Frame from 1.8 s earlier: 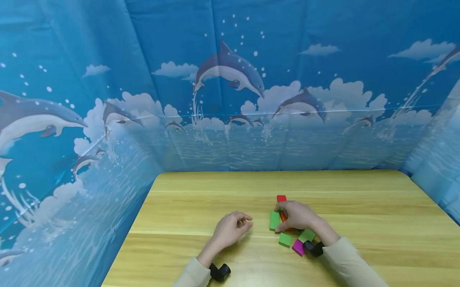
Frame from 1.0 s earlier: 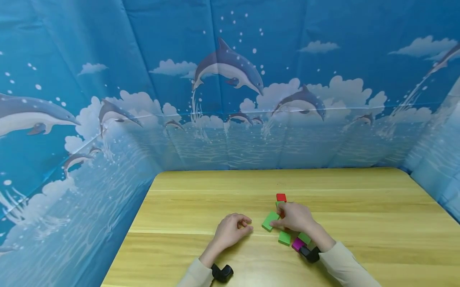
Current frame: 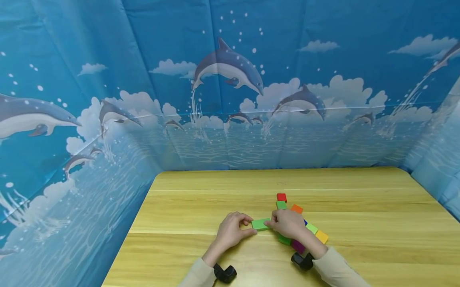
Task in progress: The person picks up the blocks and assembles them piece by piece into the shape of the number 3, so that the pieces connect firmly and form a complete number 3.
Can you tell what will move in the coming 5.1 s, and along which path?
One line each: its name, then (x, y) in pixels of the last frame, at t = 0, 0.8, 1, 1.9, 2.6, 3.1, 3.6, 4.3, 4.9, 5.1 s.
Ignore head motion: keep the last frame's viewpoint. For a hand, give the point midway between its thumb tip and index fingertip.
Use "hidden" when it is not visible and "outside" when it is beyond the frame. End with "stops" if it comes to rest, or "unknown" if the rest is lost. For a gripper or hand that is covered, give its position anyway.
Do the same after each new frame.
green square block: (281, 205) (281, 205) (281, 205) (275, 217) (273, 221) stops
right hand: (277, 225) (290, 209) (289, 211) (283, 218) (282, 222) (281, 222) (280, 222) (289, 208) (289, 200) (287, 201)

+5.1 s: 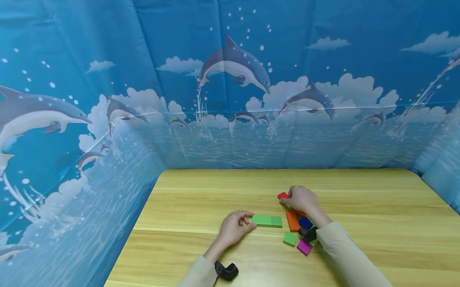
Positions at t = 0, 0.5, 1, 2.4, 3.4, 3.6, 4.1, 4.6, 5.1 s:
red square block: (283, 196) (280, 204) (279, 210) stops
green square block: (290, 238) (290, 238) (290, 238) (290, 238) (284, 236) (284, 235) (282, 232) stops
right hand: (292, 201) (287, 206) (288, 212) (293, 218) (294, 239) (293, 237) (292, 235) (292, 235) (299, 224)

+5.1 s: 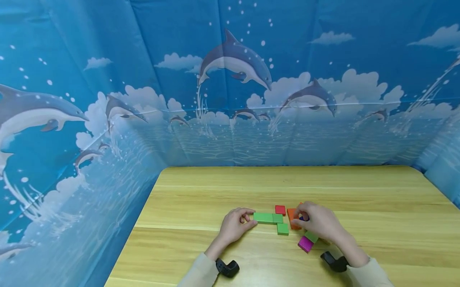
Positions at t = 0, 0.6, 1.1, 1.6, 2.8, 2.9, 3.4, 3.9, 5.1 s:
magenta square block: (305, 244) (305, 244) (306, 245) (301, 248) (287, 244) stops
orange rectangular block: (293, 218) (293, 218) (293, 218) (293, 218) (293, 218) (293, 218) (293, 218) (293, 218) (304, 229)
right hand: (300, 221) (311, 236) (311, 246) (308, 250) (296, 250) (295, 250) (294, 248) (302, 230) (313, 235)

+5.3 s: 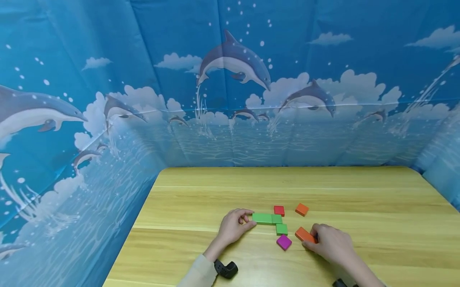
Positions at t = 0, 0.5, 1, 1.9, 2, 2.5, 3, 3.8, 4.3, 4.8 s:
orange rectangular block: (305, 236) (310, 258) (290, 268) (269, 252) (268, 251) (266, 248) stops
lime green rectangular block: hidden (335, 240) (335, 251) stops
right hand: (315, 242) (320, 264) (299, 273) (278, 255) (278, 254) (277, 250) (278, 249) (279, 249) (304, 214) (309, 207)

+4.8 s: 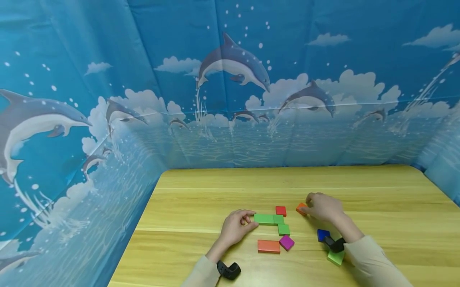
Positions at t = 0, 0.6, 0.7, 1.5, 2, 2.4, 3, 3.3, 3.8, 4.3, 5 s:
orange square block: (303, 209) (303, 221) (304, 228) (290, 270) (257, 265) (248, 257) (245, 252) (246, 249) (247, 247) (248, 244) (250, 243)
right hand: (310, 207) (310, 225) (311, 232) (296, 274) (262, 269) (253, 259) (256, 255) (257, 251) (258, 249) (260, 249) (261, 246)

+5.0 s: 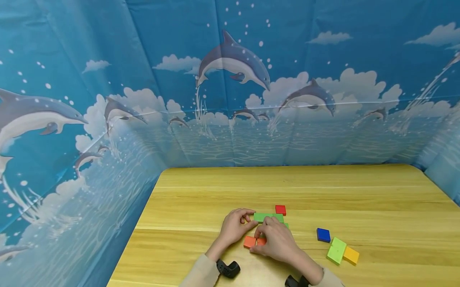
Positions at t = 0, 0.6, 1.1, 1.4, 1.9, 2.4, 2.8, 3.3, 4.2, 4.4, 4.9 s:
blue square block: (323, 235) (323, 235) (323, 235) (323, 235) (323, 235) (323, 234) (311, 220) (288, 197) (279, 199) stops
right hand: (260, 245) (261, 245) (262, 245) (271, 238) (321, 230) (329, 235) (317, 222) (296, 200) (287, 199) stops

